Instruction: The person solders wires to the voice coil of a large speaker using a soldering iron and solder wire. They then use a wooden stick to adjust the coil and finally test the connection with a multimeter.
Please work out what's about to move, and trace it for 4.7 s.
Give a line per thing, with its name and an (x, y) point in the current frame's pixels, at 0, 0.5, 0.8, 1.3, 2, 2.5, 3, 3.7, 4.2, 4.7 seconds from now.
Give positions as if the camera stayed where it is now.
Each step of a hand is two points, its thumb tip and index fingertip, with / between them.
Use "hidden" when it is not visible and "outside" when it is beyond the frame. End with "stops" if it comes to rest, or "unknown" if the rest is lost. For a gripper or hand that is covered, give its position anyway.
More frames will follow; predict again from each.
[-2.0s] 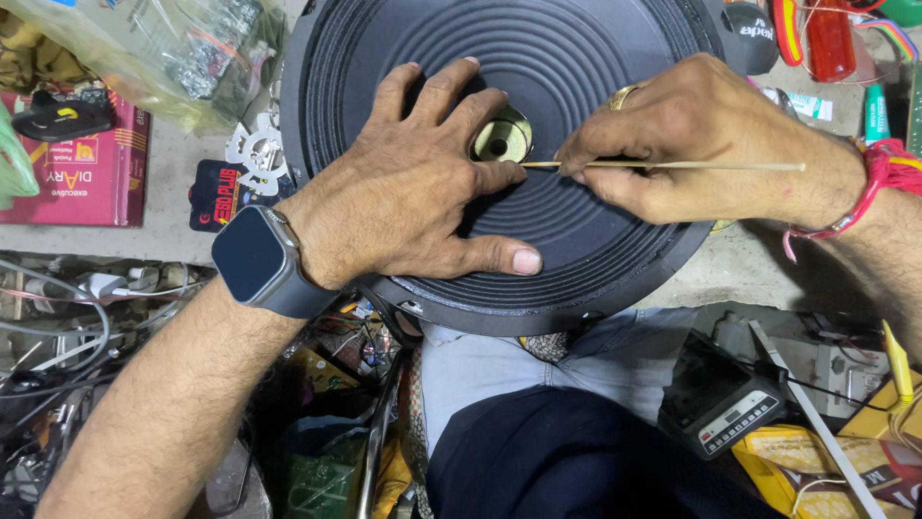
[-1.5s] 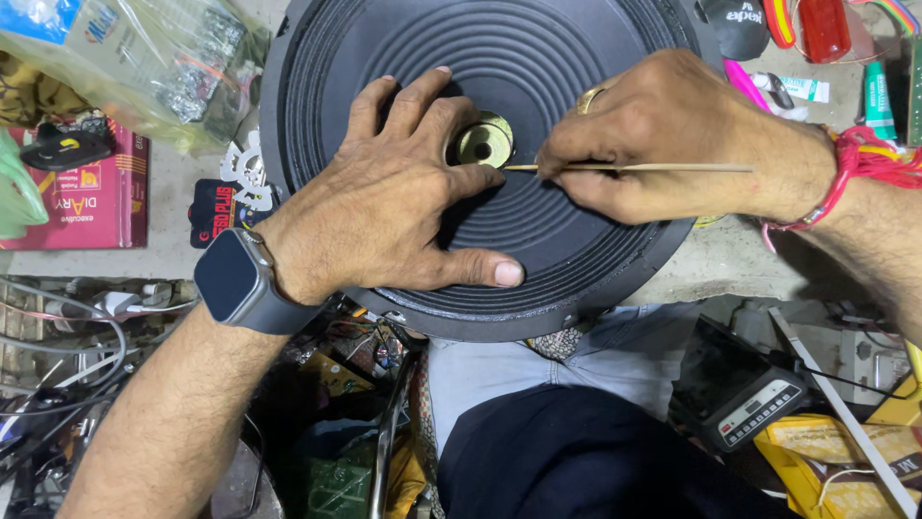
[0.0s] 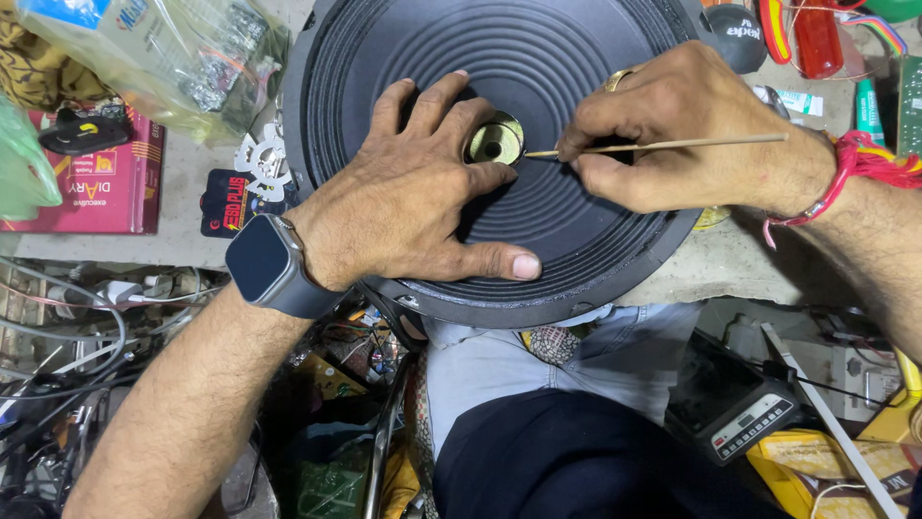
thin wooden stick: (655, 146) (650, 156) (637, 158) (646, 156) (655, 140) outside outside (864, 256) (785, 141) (750, 161)
left hand: (525, 281)/(497, 169) (525, 282)/(496, 170) (527, 283)/(497, 170) (529, 279)/(499, 172) (535, 281)/(502, 173) (396, 327)/(324, 235) (481, 327)/(459, 326) (481, 439)/(457, 404) (427, 360)/(385, 344) (481, 340)/(462, 318)
right hand: (584, 167)/(574, 153) (585, 170)/(572, 155) (583, 170)/(569, 155) (586, 177)/(572, 162) (584, 164)/(567, 146) (914, 136)/(894, 103) outside (871, 250)/(908, 213) (816, 135)/(816, 83) unknown

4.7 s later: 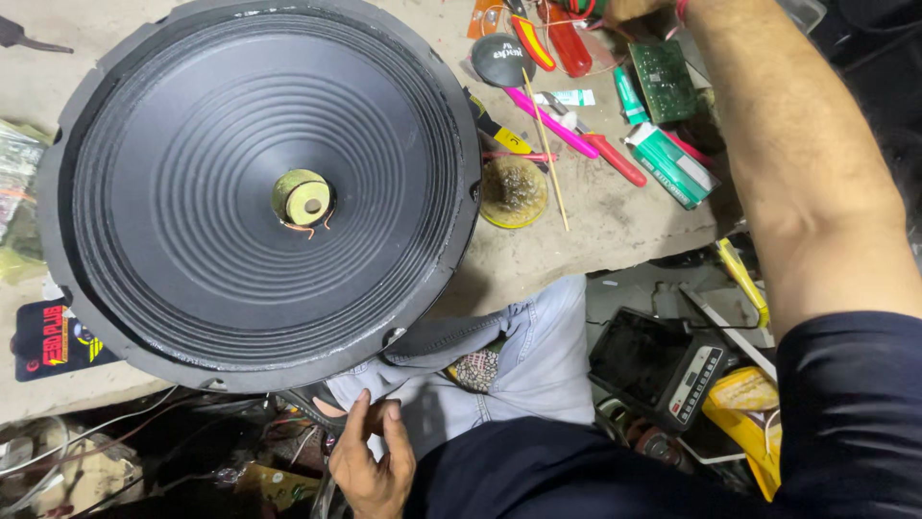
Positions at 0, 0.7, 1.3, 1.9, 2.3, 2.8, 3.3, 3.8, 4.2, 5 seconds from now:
green digital multimeter: hidden hidden hidden outside outside outside outside (567, 509) (663, 235) (594, 165)
red and black multimeter test leads: hidden hidden outside (855, 430) outside outside (564, 404) (560, 395) (607, 415) (561, 368)
left hand: (390, 405)/(361, 391) (457, 409)/(454, 395) outside outside (785, 505)/(762, 484) outside outside/(544, 447) (532, 436)/(523, 418) (488, 466)/(474, 424) (487, 512)/(484, 430)

